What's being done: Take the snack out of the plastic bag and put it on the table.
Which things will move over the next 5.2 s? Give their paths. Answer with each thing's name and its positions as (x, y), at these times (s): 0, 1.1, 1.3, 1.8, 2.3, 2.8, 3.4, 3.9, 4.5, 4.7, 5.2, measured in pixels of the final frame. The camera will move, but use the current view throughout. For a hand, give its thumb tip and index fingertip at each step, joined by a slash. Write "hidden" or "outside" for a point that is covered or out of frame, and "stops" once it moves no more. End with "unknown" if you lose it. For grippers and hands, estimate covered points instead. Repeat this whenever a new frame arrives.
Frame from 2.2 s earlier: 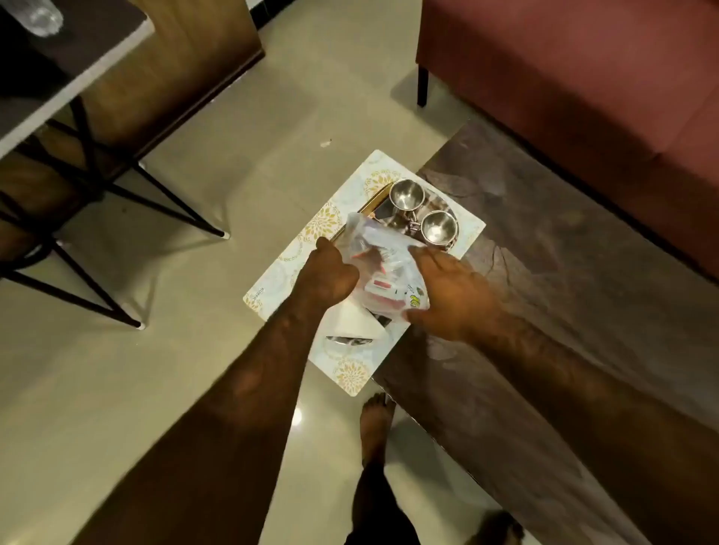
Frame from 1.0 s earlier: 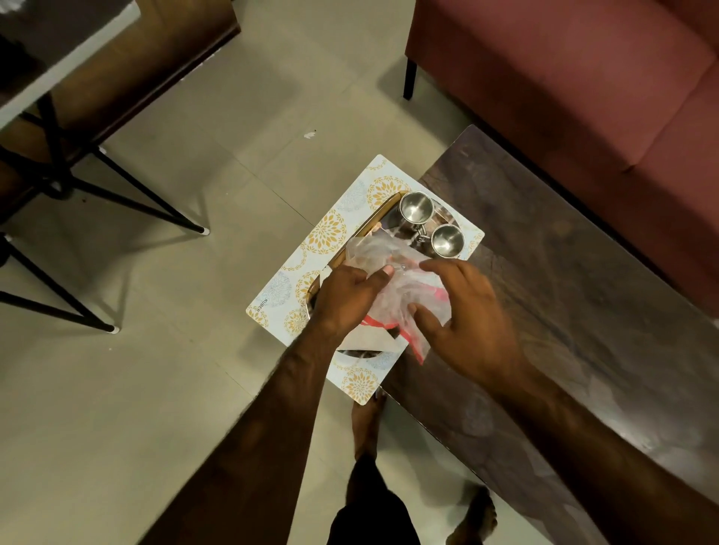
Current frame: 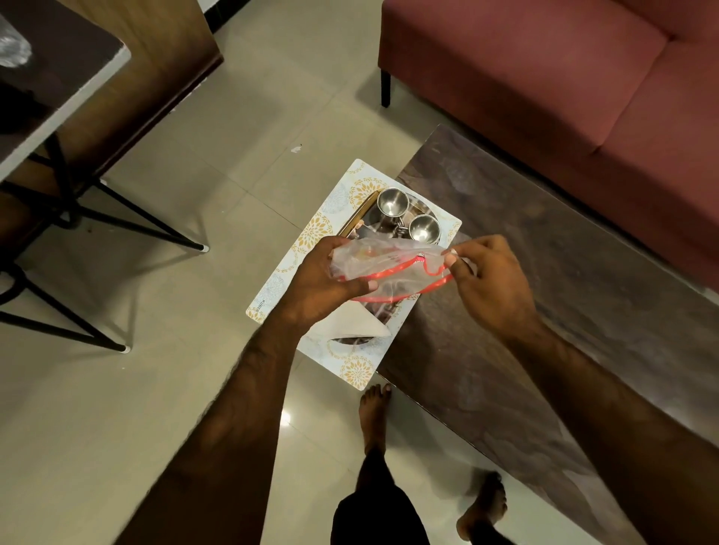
clear plastic bag with red zip: (389, 270) (400, 262) (408, 261) (398, 269) (394, 268) (410, 317) (408, 269) (402, 253) (398, 253) (400, 254) (396, 240)
pink Tedhe Medhe snack packet: hidden (404, 279) (400, 276) (390, 280) (387, 293) (418, 266) (510, 228) (497, 274) (460, 283) (471, 274) (471, 274)
orange Kurkure snack packet: hidden (378, 262) (382, 261) (376, 264) (382, 264) (388, 264) (394, 262) (397, 249) (407, 249) (408, 250) (389, 243)
left hand: (378, 280)/(355, 242) (350, 230)/(342, 236) (360, 229)/(352, 232) (363, 229)/(357, 234) (362, 240)/(353, 244) (371, 252)/(364, 273) (364, 240)/(360, 251) (347, 222)/(337, 243) (354, 222)/(343, 243) (359, 222)/(349, 243) (358, 224)/(345, 251)
right hand: (449, 254)/(443, 254) (409, 307)/(410, 235) (407, 305)/(408, 262) (402, 301)/(401, 252) (387, 303)/(400, 262) (421, 227)/(415, 234) (496, 241)/(493, 217) (481, 282)/(481, 273) (452, 293)/(456, 290) (495, 299)/(500, 287) (402, 270)/(381, 262)

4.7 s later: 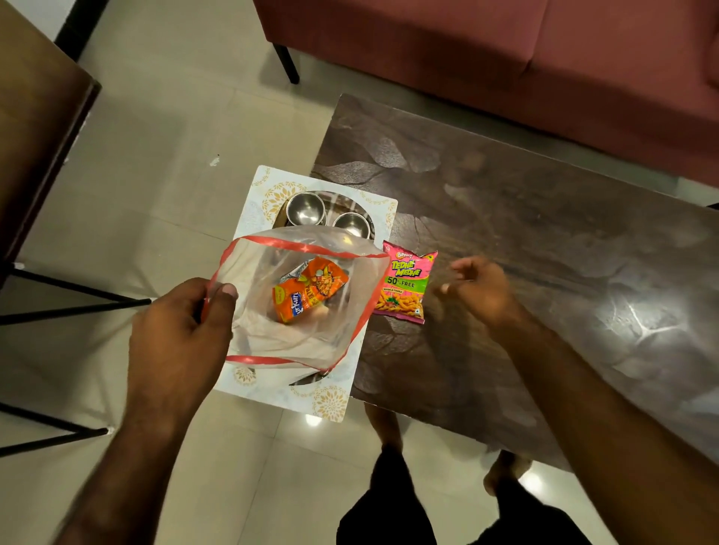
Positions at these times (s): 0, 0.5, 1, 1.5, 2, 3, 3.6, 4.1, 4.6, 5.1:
clear plastic bag with red zip: (301, 298) (285, 287) (295, 307) (284, 307) (326, 351) (323, 388) (325, 382) (310, 361) (292, 358) (307, 371)
orange Kurkure snack packet: (309, 289) (279, 293) (295, 306) (277, 318) (334, 296) (332, 297) (375, 307) (445, 325) (384, 348) (402, 374)
left hand: (227, 283)/(233, 306) (227, 285)/(224, 323) (215, 287)/(224, 296) (228, 295)/(210, 249) (247, 302)/(270, 276) (266, 271)/(254, 280) (287, 284)/(274, 291) (248, 292)/(245, 310) (218, 316)/(238, 328) (216, 304)/(228, 355)
right hand: (447, 288)/(449, 272) (290, 337)/(266, 328) (301, 306)/(290, 273) (294, 321)/(270, 288) (355, 273)/(363, 252) (359, 350)/(363, 278) (423, 326)/(415, 303) (441, 353)/(447, 347) (378, 371)/(382, 372) (375, 409)/(410, 326)

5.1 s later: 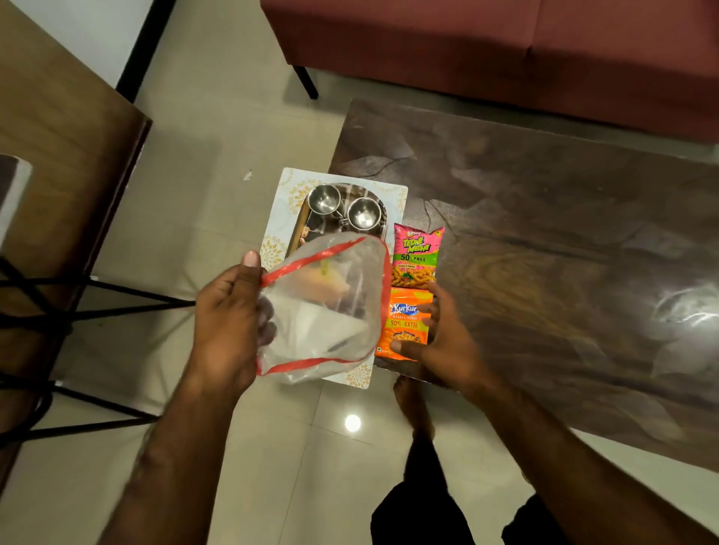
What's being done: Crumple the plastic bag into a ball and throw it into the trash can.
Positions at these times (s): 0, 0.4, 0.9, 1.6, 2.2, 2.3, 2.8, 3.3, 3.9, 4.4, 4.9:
clear plastic bag with red zip: (324, 306) (339, 285) (405, 304) (449, 281) (541, 271) (553, 267) (640, 286) outside outside outside outside
left hand: (253, 253)/(263, 290) (271, 250)/(316, 267) (385, 296)/(385, 274) (445, 288)/(434, 290) (666, 287)/(611, 222) (697, 275)/(641, 228) outside outside outside outside outside
right hand: (388, 353)/(419, 288) (372, 315)/(383, 254) (416, 310)/(418, 261) (484, 329)/(509, 222) (608, 284)/(606, 280) (633, 285)/(625, 276) outside outside outside outside outside

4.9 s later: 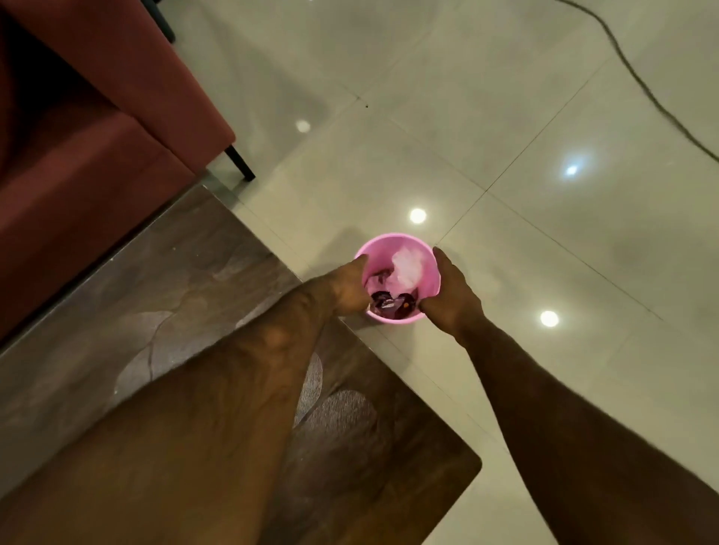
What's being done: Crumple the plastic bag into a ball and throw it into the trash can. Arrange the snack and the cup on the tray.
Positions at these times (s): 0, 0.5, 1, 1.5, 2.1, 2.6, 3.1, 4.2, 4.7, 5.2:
left hand: (363, 304)/(370, 259) (337, 349)/(345, 281) outside outside outside outside outside outside outside outside
right hand: (415, 307)/(426, 259) (382, 351)/(382, 285) outside/(39, 446) outside outside outside outside outside outside outside

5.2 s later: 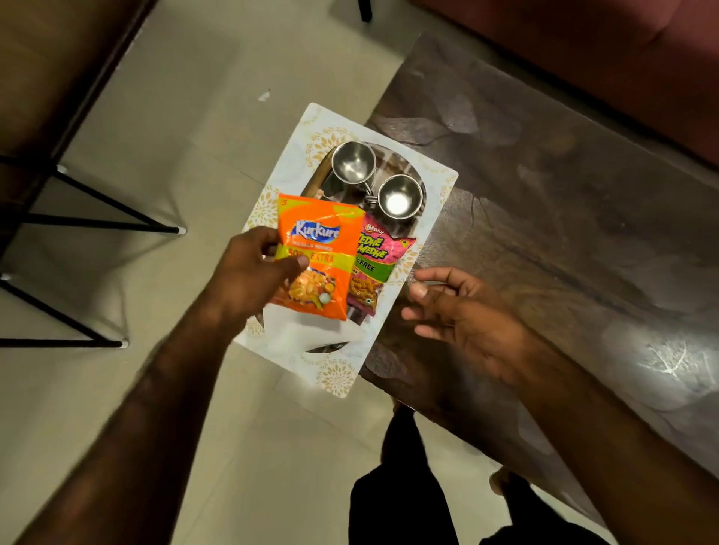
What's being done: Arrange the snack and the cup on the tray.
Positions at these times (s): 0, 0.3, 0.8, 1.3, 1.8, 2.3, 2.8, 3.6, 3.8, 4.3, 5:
orange Kurkure snack packet: (317, 256) (301, 229) (314, 230) (325, 237) stops
white placemat with gold floral pattern: (337, 249) (337, 249) (337, 249) (337, 249) (339, 251) (300, 223) (238, 190) (339, 129) (470, 135) outside outside
printed brown serving tray: (346, 249) (346, 249) (346, 249) (345, 250) (349, 254) (354, 253) (352, 250) (357, 259) stops
left hand: (303, 258)/(294, 244) (294, 229)/(281, 217) (301, 220)/(293, 216) (297, 214)/(308, 229) (272, 233)/(251, 215) (249, 195)/(244, 184) (166, 118)/(165, 94) unknown
right hand: (413, 293)/(413, 280) (416, 301)/(415, 294) (389, 265)/(398, 255) (389, 267)/(388, 264) (393, 273)/(388, 264) (400, 276)/(391, 270) (413, 273)/(409, 270) outside unknown

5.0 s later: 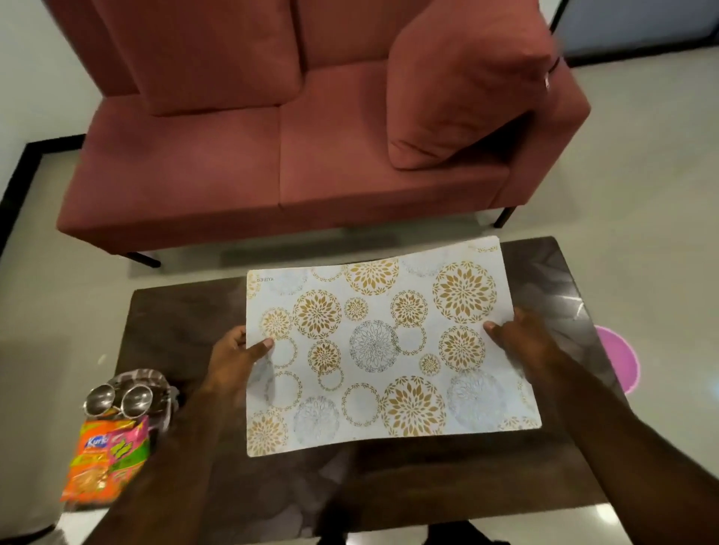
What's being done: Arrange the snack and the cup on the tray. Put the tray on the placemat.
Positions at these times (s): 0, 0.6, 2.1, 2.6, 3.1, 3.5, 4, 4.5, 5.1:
white placemat with gold floral pattern: (376, 346) (403, 331) (380, 338) stops
printed brown serving tray: (115, 449) (115, 449) (115, 449) (115, 449) (129, 456) (139, 455) (185, 444) (229, 445) (214, 447)
left hand: (276, 342)/(270, 334) (328, 327)/(321, 321) (217, 417)/(216, 399) (26, 514)/(37, 500) (72, 488)/(83, 478) (82, 486)/(93, 477) (93, 484)/(93, 483) (87, 483)/(88, 481) (141, 458)/(143, 454)
right hand: (486, 322)/(484, 317) (477, 309)/(479, 304) (270, 410)/(266, 382) (174, 451)/(172, 444) (168, 446)/(184, 438) (179, 438)/(173, 436) (227, 432)/(217, 432) (264, 433)/(262, 434) (246, 431)/(251, 442)

